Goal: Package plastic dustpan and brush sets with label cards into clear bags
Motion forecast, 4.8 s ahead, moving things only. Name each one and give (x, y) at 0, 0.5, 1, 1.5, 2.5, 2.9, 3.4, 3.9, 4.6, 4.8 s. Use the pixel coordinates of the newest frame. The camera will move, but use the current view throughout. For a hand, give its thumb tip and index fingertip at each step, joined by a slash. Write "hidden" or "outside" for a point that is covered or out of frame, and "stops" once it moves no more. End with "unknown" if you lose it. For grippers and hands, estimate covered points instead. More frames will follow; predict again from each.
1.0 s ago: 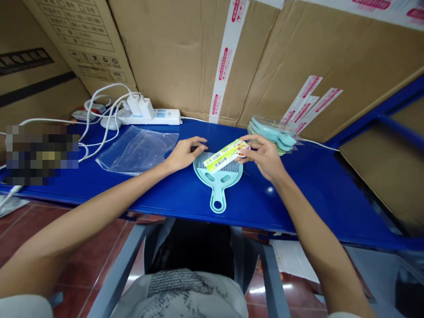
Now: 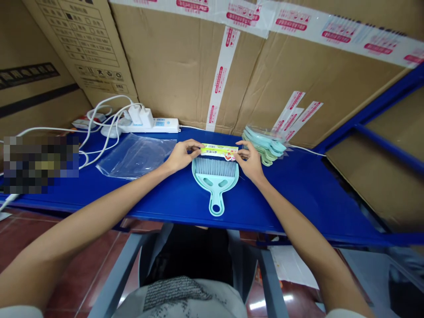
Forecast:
yellow-green label card: (219, 152) (218, 154) (218, 153) (218, 151) (218, 163) stops
left hand: (202, 150)/(204, 149) (205, 152)/(204, 150) (203, 153)/(205, 152) (205, 152)/(205, 147) (204, 160)/(207, 152) (202, 161)/(205, 160) (206, 165)/(208, 162) (207, 168)/(209, 162) (207, 159)/(204, 160) (207, 158)/(205, 159)
right hand: (234, 153)/(235, 144) (230, 156)/(230, 152) (232, 155)/(231, 153) (233, 154)/(231, 152) (232, 163)/(229, 155) (233, 165)/(232, 161) (238, 176)/(243, 177) (238, 169)/(240, 170) (235, 167)/(237, 168) (234, 167)/(236, 168)

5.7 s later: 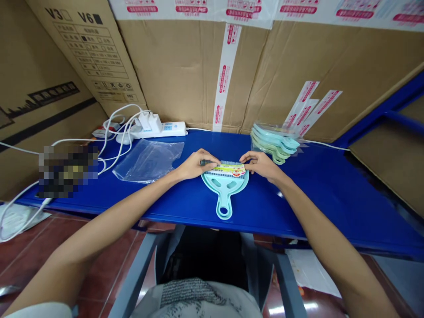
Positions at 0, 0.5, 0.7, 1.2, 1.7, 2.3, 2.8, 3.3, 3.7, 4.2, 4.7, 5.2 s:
light blue dustpan and brush set: (225, 180) (224, 181) (224, 181) (223, 182) (224, 182) (222, 177) (223, 176) (222, 174) (231, 184) (240, 173) (265, 150) (253, 159)
yellow-green label card: (227, 169) (226, 170) (225, 169) (226, 170) (226, 171) (225, 165) (224, 166) (228, 165) (240, 179) (250, 171) (274, 152) (263, 159)
clear plastic bag: (148, 161) (148, 161) (148, 161) (148, 161) (148, 161) (148, 161) (148, 161) (148, 161) (148, 161) (142, 161) (209, 169) (206, 192)
left hand: (218, 165)/(221, 165) (215, 164)/(217, 160) (215, 164)/(216, 160) (212, 157)/(211, 157) (205, 179)/(215, 156) (205, 175)/(213, 153) (205, 159)/(204, 151) (211, 162)/(206, 150) (220, 169)/(219, 163) (190, 146)/(183, 147) (210, 161)/(214, 158) (215, 168)/(216, 170)
right hand: (240, 167)/(240, 161) (240, 174)/(237, 164) (240, 173)/(237, 165) (241, 166)/(240, 163) (244, 182)/(239, 165) (245, 180)/(239, 157) (241, 163)/(242, 158) (241, 163)/(243, 164) (238, 153)/(239, 167) (241, 152)/(249, 165) (283, 130)/(281, 140) (266, 139)/(270, 145)

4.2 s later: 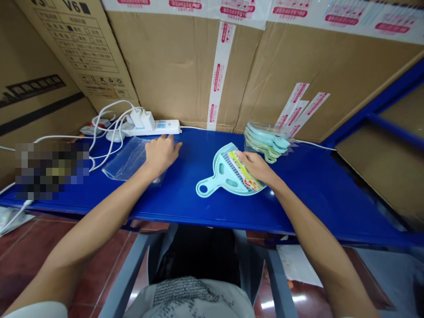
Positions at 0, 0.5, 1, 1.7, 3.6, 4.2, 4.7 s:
light blue dustpan and brush set: (233, 172) (257, 150) (246, 159) (213, 172) (208, 147) (215, 141) (220, 134)
yellow-green label card: (243, 170) (266, 152) (256, 160) (223, 169) (221, 151) (227, 145) (232, 139)
clear plastic bag: (134, 160) (203, 168) (199, 192) (189, 191) (192, 147) (200, 140) (197, 140)
left hand: (184, 145)/(177, 147) (205, 161)/(208, 158) (209, 167)/(210, 169) (208, 167)/(209, 167) (166, 119)/(170, 124) (191, 143)/(194, 128) (193, 148)/(193, 131)
right hand: (234, 153)/(243, 165) (275, 131)/(273, 141) (259, 140)/(263, 146) (219, 150)/(225, 162) (219, 157)/(220, 135) (226, 148)/(230, 126) (226, 151)/(238, 116)

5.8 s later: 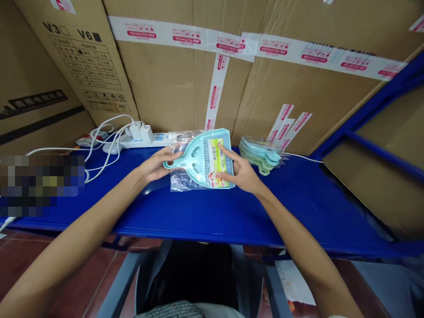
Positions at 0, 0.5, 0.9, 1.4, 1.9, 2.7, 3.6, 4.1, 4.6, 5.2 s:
light blue dustpan and brush set: (205, 159) (210, 162) (218, 161) (218, 160) (213, 157) (213, 162) (218, 172) (214, 162) stops
yellow-green label card: (217, 163) (221, 161) (229, 162) (230, 160) (225, 158) (225, 163) (229, 175) (226, 163) (225, 161) (221, 160)
clear plastic bag: (197, 163) (201, 168) (215, 167) (224, 164) (221, 160) (224, 164) (226, 173) (223, 163) stops
left hand: (182, 153)/(187, 147) (190, 153)/(197, 150) (195, 157)/(200, 159) (191, 156)/(200, 156) (188, 152)/(196, 150) (191, 156)/(198, 150) (195, 161)/(203, 157) (190, 154)/(198, 152) stops
right hand: (217, 174)/(218, 142) (231, 150)/(234, 138) (231, 151)/(232, 151) (240, 152)/(237, 147) (240, 150)/(242, 136) (237, 151)/(238, 155) (243, 147)/(244, 145) (240, 147)/(241, 153) (235, 156)/(233, 155) (236, 151)/(236, 144)

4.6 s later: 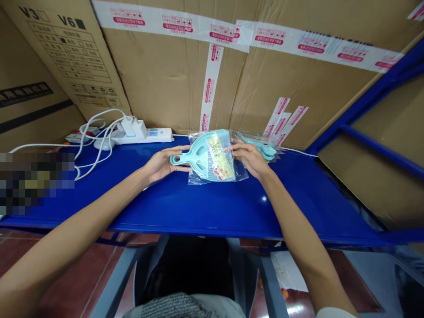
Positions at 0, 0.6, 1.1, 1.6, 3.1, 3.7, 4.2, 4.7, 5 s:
light blue dustpan and brush set: (208, 157) (207, 156) (222, 144) (269, 134) (254, 136) (252, 140) stops
yellow-green label card: (220, 157) (216, 156) (232, 142) (273, 130) (254, 130) hidden hidden hidden hidden
clear plastic bag: (217, 158) (215, 158) (226, 143) (271, 133) (253, 134) (252, 137) (252, 138) (252, 138) (249, 137)
left hand: (182, 154)/(192, 147) (181, 151)/(191, 146) (185, 147)/(196, 145) (191, 159)/(197, 157) (193, 165)/(196, 165) (209, 162)/(209, 156) (242, 134)/(241, 133) (238, 136)/(240, 136) (193, 157)/(199, 152)
right hand: (229, 152)/(227, 151) (230, 147)/(230, 140) (237, 138)/(238, 127) (266, 111)/(265, 112) (254, 164)/(268, 149) (269, 141)/(280, 127) (242, 137)/(248, 137) unknown

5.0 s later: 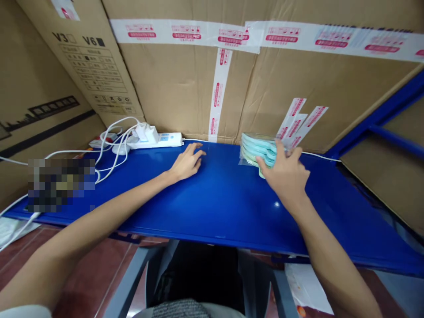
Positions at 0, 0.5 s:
left hand: (202, 162)/(208, 157) (195, 165)/(201, 164)
right hand: (261, 156)/(279, 141) (265, 170)/(275, 147)

